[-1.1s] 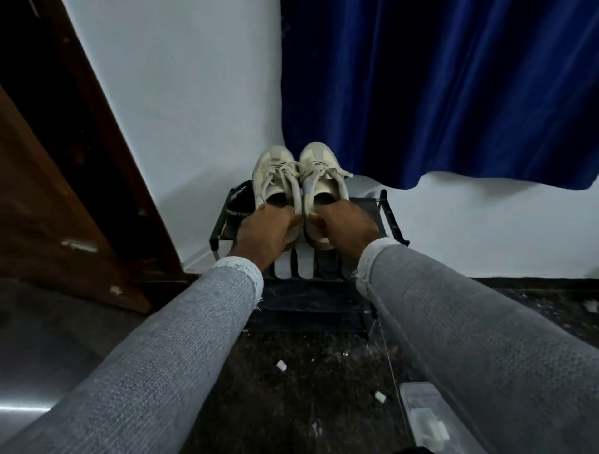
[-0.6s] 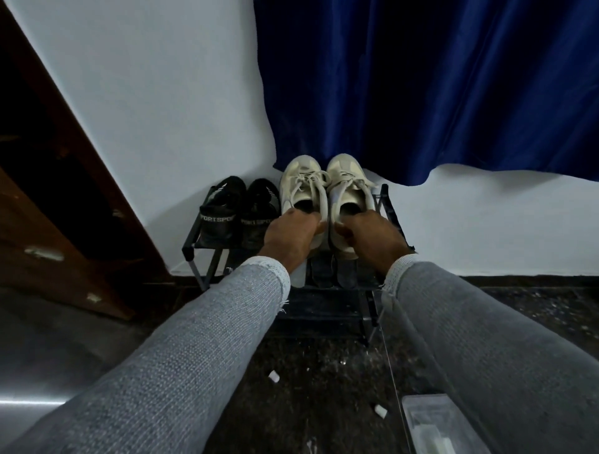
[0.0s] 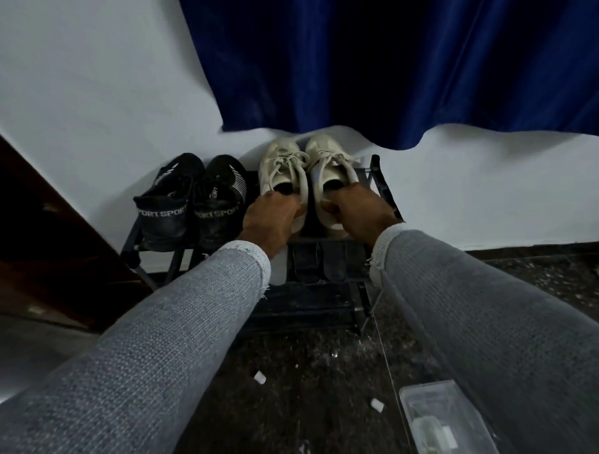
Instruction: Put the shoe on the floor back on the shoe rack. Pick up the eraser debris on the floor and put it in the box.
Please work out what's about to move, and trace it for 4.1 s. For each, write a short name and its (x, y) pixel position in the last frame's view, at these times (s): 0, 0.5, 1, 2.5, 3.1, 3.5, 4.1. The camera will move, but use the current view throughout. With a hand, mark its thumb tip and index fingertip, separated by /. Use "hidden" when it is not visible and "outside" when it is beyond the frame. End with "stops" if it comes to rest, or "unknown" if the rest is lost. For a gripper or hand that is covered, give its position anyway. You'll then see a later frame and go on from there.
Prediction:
cream sneaker (left shoe of pair): (284, 178) (275, 190) (275, 190) (274, 213) (274, 213) hidden hidden
cream sneaker (right shoe of pair): (331, 176) (320, 189) (319, 189) (326, 214) (326, 214) hidden hidden
left hand: (290, 220)/(294, 207) (290, 214)/(287, 212) (286, 221)/(287, 212) (275, 392)/(265, 333) (333, 409)/(328, 368) (339, 382)/(335, 361) (338, 365)/(340, 346)
right hand: (329, 206)/(332, 209) (316, 209)/(321, 209) (316, 210)/(320, 208) (351, 379)/(355, 322) (391, 403)/(383, 367) (376, 401)/(376, 382) (369, 407)/(362, 395)

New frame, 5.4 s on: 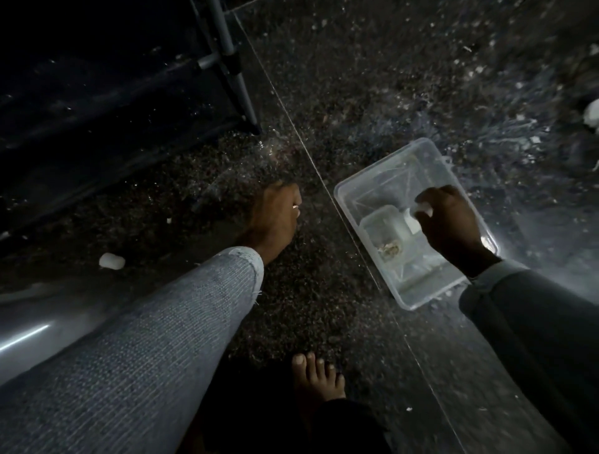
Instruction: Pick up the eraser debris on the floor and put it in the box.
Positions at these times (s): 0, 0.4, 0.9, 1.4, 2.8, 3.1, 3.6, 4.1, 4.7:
white eraser piece: (422, 209) (426, 223) (424, 225) (422, 227) hidden hidden hidden hidden hidden
white eraser piece: (111, 261) (111, 261) (111, 261) (111, 261) (111, 261) (106, 257) hidden hidden (306, 192)
tiny shiny debris bit: (297, 207) (334, 201) (367, 199) (412, 193) hidden hidden hidden hidden hidden
left hand: (293, 207)/(297, 204) (336, 204)/(336, 199) (368, 208)/(362, 194) (356, 213)/(352, 206) (173, 250)/(176, 252) (105, 277)/(115, 278) (149, 367)/(158, 359) (160, 264)/(149, 266) (230, 249)/(217, 231)
right hand: (417, 214)/(418, 204) (418, 231)/(416, 213) (366, 218)/(366, 198) (410, 197)/(411, 195) (220, 219)/(231, 205) (163, 249)/(163, 231) (182, 278)/(182, 265) (149, 266)/(154, 259) (296, 196)/(300, 197)

